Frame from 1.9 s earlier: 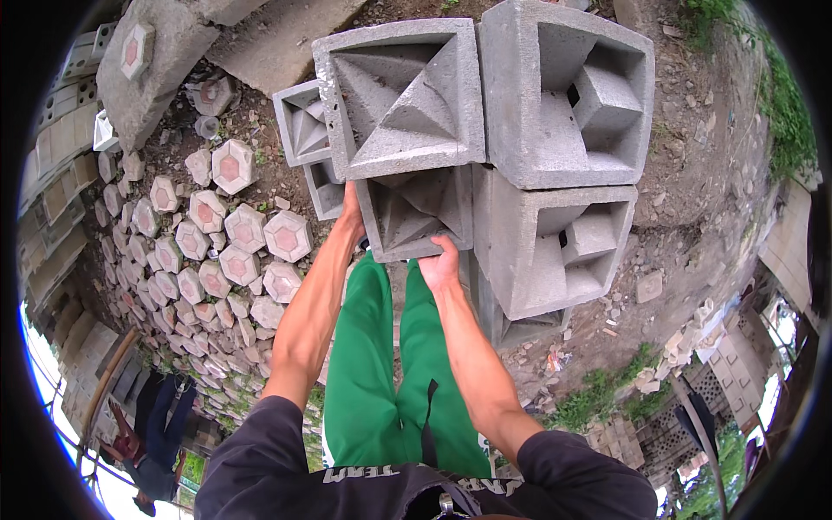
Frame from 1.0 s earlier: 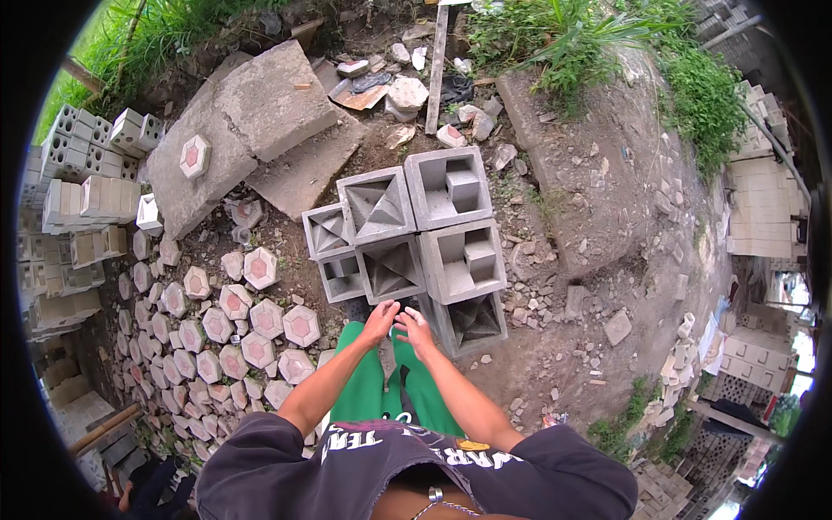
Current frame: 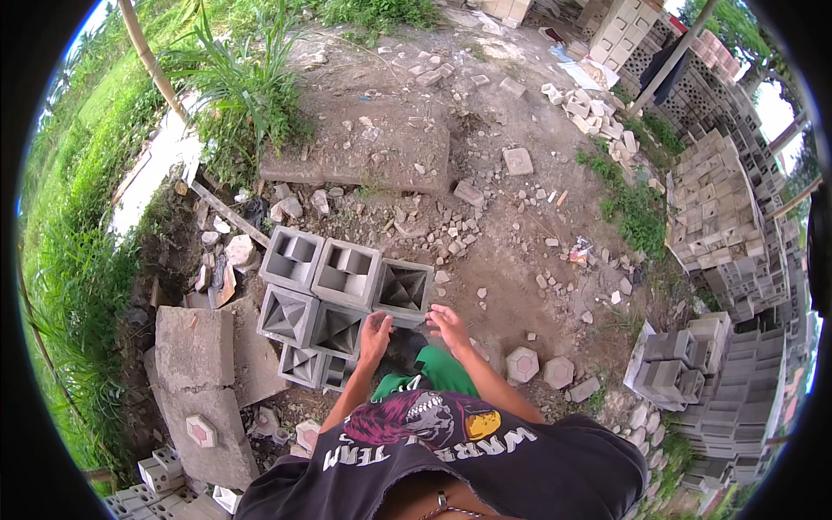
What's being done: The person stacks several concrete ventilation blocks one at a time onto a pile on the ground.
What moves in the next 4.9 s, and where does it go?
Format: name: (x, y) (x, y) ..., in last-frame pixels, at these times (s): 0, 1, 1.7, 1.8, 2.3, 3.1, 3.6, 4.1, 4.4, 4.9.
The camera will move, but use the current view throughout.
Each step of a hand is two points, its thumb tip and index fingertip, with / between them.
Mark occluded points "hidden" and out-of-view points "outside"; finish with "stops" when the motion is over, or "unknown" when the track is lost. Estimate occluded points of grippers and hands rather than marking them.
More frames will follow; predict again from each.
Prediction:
left hand: (390, 317)/(386, 313) (539, 294)/(533, 297) (614, 258)/(611, 257) (617, 261)/(614, 262) (643, 293)/(640, 295) (690, 317)/(687, 318) (704, 318)/(701, 319) (716, 329)/(712, 328) (715, 328)/(710, 326) (687, 337)/(685, 331)
right hand: (433, 313)/(433, 307) (560, 326)/(559, 322) (617, 293)/(615, 296) (619, 296)/(617, 299) (647, 313)/(643, 317) (688, 330)/(683, 334) (702, 335)/(696, 340) (715, 343)/(709, 347) (712, 347)/(706, 350) (687, 354)/(681, 364)

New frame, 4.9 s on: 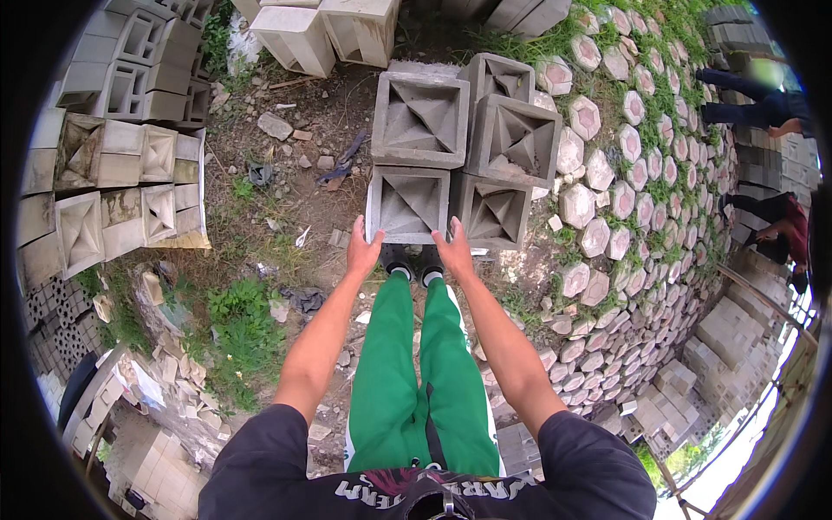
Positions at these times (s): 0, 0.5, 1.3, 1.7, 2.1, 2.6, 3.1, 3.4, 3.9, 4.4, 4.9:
light gray concrete ventilation block with diagonal pattern: (410, 204) (406, 209) (426, 315) (458, 325) (478, 321) (471, 395) (434, 458) (433, 477) (435, 496) (453, 505) (464, 503)
left hand: (382, 231)/(361, 218) (386, 205)/(373, 200) (396, 318)/(371, 293) (357, 305)/(393, 288) (365, 340)/(412, 305) (384, 444)/(398, 399) (403, 491)/(396, 465) (421, 499)/(410, 479) (459, 507)/(444, 497) (493, 501)/(475, 500) (498, 499)/(484, 496)
right hand: (433, 230)/(455, 217) (423, 209)/(443, 195) (455, 320)/(472, 282) (515, 343)/(526, 291) (571, 272)/(518, 262) (525, 336)/(467, 332) (425, 434)/(404, 414) (403, 477)/(399, 455) (388, 500)/(398, 481) (417, 517)/(431, 504) (433, 512)/(447, 502)

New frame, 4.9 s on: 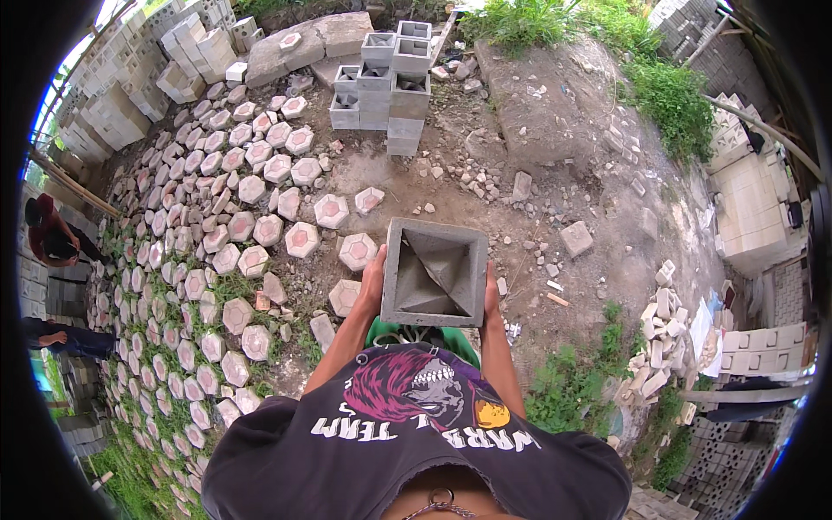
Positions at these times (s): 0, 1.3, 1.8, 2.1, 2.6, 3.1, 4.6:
light gray concrete ventilation block with diagonal pattern: (435, 272) (441, 153) (410, 112) (399, 98) (375, 75) (367, 56) (348, 65)
left hand: (380, 245)/(401, 259) (395, 137)/(410, 147) (369, 102)/(378, 117) (361, 87)/(372, 100) (340, 70)/(350, 77) (333, 54)/(345, 59) (335, 64)/(334, 71)
right hand: (490, 261)/(463, 255) (482, 140)/(459, 143) (446, 99)/(428, 102) (434, 86)/(416, 91) (403, 59)/(388, 68) (392, 42)/(378, 52) (361, 58)/(373, 69)

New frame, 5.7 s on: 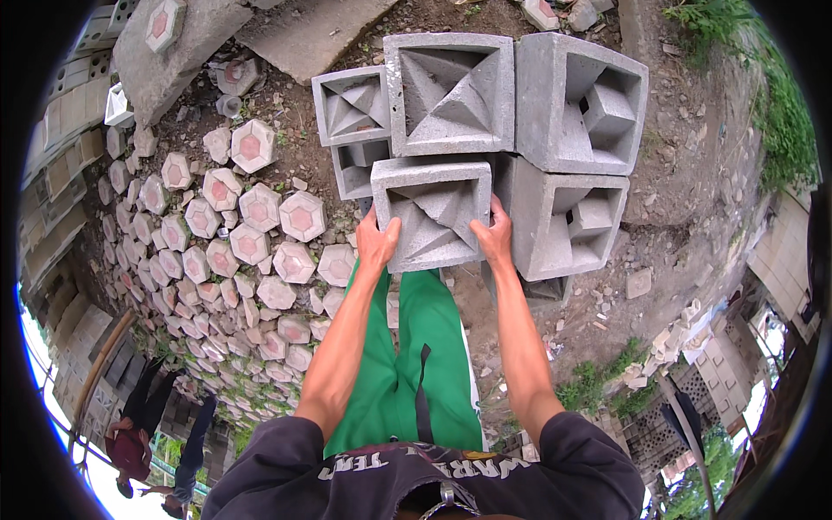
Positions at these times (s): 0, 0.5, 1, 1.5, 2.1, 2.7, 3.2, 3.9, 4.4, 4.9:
light gray concrete ventilation block with diagonal pattern: (433, 214) (431, 214) (431, 213) (445, 204) (452, 205) (462, 209) (462, 209) (462, 209) hidden hidden
left hand: (395, 221)/(386, 206) (373, 204)/(384, 194) (369, 181)/(396, 177) (381, 165)/(409, 159) (389, 163)/(419, 159) (395, 208)/(415, 202) (441, 302)/(429, 314) (547, 400)/(532, 404) (535, 427)/(532, 425) (560, 437)/(566, 432)
right hand: (473, 220)/(480, 190) (459, 251)/(485, 239) (438, 248)/(441, 233) (451, 243)/(455, 224) (462, 239)/(461, 221) (465, 247)/(463, 239) (481, 338)/(464, 331) (521, 423)/(518, 415) (507, 440)/(506, 433) (529, 453)/(529, 444)

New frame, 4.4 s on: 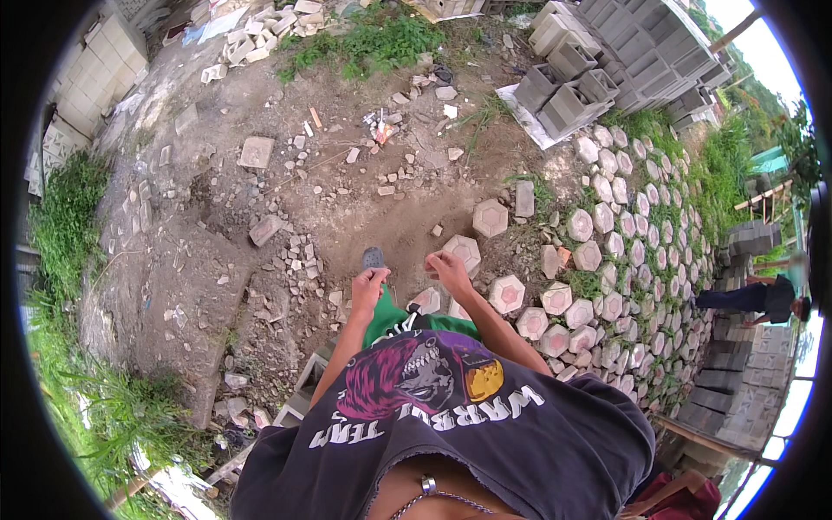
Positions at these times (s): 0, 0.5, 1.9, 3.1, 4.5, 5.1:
left hand: (384, 270)/(387, 274) (376, 170)/(365, 173) (524, 68)/(515, 67) (584, 46)/(583, 58) (589, 79)/(579, 81) (579, 83)/(570, 84)
right hand: (430, 256)/(427, 260) (430, 166)/(422, 184) (535, 90)/(531, 98) (602, 82)/(600, 84) (597, 98)/(601, 108) (593, 103)/(597, 111)

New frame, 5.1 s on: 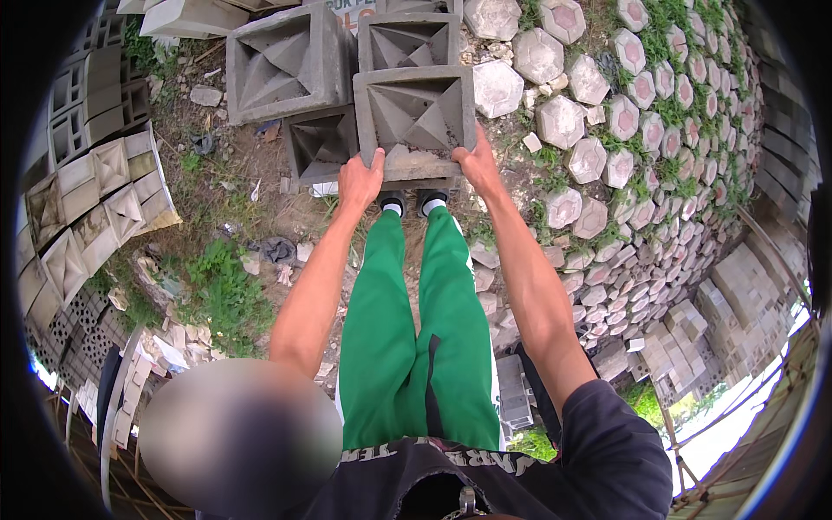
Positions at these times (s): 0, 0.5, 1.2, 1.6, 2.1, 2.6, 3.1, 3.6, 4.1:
brownish gray concrete ventilation block with dirty rim: (416, 121) (416, 155) (417, 158) (418, 182) (425, 323) (349, 394) (320, 427) (328, 452) (359, 465)
left hand: (381, 150)/(371, 159) (379, 180)/(367, 183) (392, 154)/(376, 133) (382, 187)/(375, 153) (370, 316)/(373, 284) (307, 410)/(315, 377) (325, 432)/(318, 405) (355, 453)/(343, 436) (397, 462)/(382, 449)
right hand: (454, 152)/(471, 116) (446, 189)/(462, 158) (444, 163)/(458, 137) (453, 196)/(467, 155) (467, 307)/(478, 245) (366, 341)/(354, 313) (272, 425)/(287, 404) (299, 453)/(305, 428) (337, 463)/(336, 443)

